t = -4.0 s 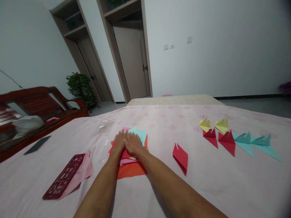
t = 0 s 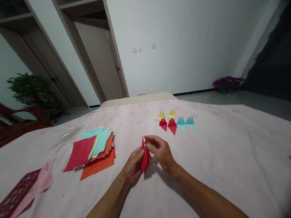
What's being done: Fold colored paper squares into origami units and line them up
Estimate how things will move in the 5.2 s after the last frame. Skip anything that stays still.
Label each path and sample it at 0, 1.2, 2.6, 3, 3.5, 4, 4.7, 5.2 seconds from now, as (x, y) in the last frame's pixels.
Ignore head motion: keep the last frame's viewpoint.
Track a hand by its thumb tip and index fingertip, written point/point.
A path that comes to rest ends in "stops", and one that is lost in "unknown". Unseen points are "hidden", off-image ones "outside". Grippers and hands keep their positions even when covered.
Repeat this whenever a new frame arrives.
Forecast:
red folded origami unit: (145, 157) (145, 160) (146, 157) (148, 155) (149, 161) (151, 162) stops
left hand: (145, 149)/(149, 146) (148, 156)/(150, 154) (147, 152)/(146, 154) (145, 149)/(145, 151) (140, 146)/(141, 145) (140, 146)/(140, 148) stops
right hand: (147, 144)/(144, 138) (151, 142)/(149, 141) (144, 150)/(144, 149) (145, 146)/(145, 149) (143, 151)/(143, 155) (143, 154)/(146, 156) (143, 151)/(146, 154) (143, 150)/(146, 154)

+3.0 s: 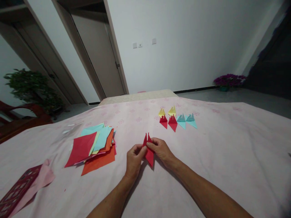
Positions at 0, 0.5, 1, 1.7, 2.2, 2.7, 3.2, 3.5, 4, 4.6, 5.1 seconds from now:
red folded origami unit: (149, 152) (150, 158) (152, 159) (152, 159) (153, 159) (153, 161) (151, 160) (151, 159) (151, 159) (148, 160) (150, 162)
left hand: (146, 146)/(146, 148) (141, 143)/(142, 142) (141, 143)/(141, 144) (142, 143)/(143, 144) (143, 144)/(143, 145) (143, 143)/(144, 146) (143, 143)/(143, 147) (143, 142)/(142, 145) (146, 145)/(144, 148) stops
right hand: (146, 143)/(146, 145) (144, 148)/(144, 152) (144, 151)/(147, 153) (144, 148)/(147, 151) (144, 147)/(147, 150) (143, 148)/(148, 150) (146, 144)/(147, 149) (146, 146)/(146, 148) (147, 146)/(148, 149) (146, 145)/(146, 146) (148, 145)/(146, 146)

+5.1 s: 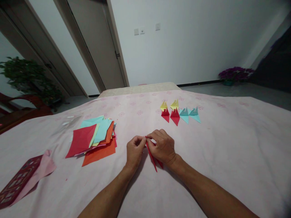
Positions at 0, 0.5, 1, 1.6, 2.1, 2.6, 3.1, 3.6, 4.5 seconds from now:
left hand: (146, 138)/(147, 141) (146, 139)/(146, 143) (146, 139)/(145, 140) (146, 138)/(146, 140) (146, 138)/(145, 139) (146, 137)/(145, 139) (145, 136)/(145, 140) (150, 139)/(143, 135) (147, 139)/(140, 134)
right hand: (150, 138)/(148, 139) (150, 138)/(148, 139) (150, 138)/(149, 141) (150, 138)/(149, 140) (150, 137)/(148, 139) (147, 138)/(146, 139) (146, 138)/(147, 140) (147, 136)/(149, 139) (154, 131)/(153, 135)

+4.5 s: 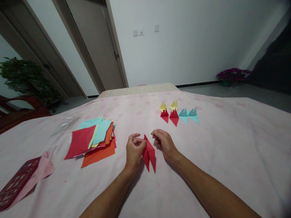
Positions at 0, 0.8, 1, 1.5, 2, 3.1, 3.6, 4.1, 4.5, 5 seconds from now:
red folded origami unit: (149, 153) (148, 143) (147, 144) (146, 145) (146, 145) (147, 148) (147, 147) (146, 150) (145, 152) (144, 153)
left hand: (147, 139)/(140, 135) (147, 138)/(147, 134) (148, 138)/(146, 136) (146, 138)/(144, 137) (148, 139)/(146, 140) (147, 139)/(148, 137) (147, 139)/(147, 137) (146, 137)/(147, 139) (147, 134)/(148, 138) (149, 137)/(149, 141)
right hand: (153, 132)/(153, 135) (150, 135)/(150, 137) (149, 135)/(149, 137) (146, 139)/(146, 138) (150, 135)/(152, 134) (149, 134)/(149, 136) (149, 134)/(149, 137) (147, 134)/(148, 136) (149, 132)/(147, 132) (150, 135)/(148, 136)

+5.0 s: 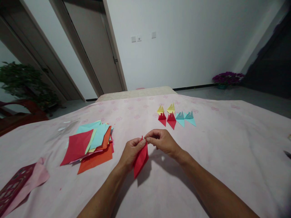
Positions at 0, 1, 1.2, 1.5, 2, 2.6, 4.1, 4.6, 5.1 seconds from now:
red folded origami unit: (141, 157) (139, 160) (139, 160) (138, 160) (140, 159) (142, 159) (143, 146) (144, 147) (146, 148)
left hand: (146, 141)/(146, 145) (147, 142)/(146, 145) (147, 142)/(145, 146) (147, 142)/(146, 146) (147, 142)/(145, 146) (145, 141)/(143, 148) (141, 140)/(140, 141) (140, 144)/(140, 141) (145, 148)/(148, 141)

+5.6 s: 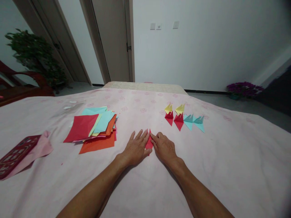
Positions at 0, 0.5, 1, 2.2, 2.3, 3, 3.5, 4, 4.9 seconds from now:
red folded origami unit: (149, 142) (149, 142) (149, 142) (149, 141) (149, 141) (148, 143) (148, 142) (153, 130) (151, 138)
left hand: (151, 150)/(151, 135) (144, 146)/(149, 141) (144, 145)/(147, 140) (144, 135)/(145, 133) (145, 137)/(148, 133) (147, 139)/(152, 131) (146, 139)/(150, 134) (150, 130)/(148, 129) (148, 141)/(147, 142)
right hand: (153, 140)/(150, 135) (156, 144)/(150, 141) (156, 143)/(149, 138) (154, 137)/(156, 138) (154, 137)/(155, 137) (153, 137)/(155, 137) (158, 133)/(158, 132) (155, 136)/(156, 128) (156, 142)/(155, 142)

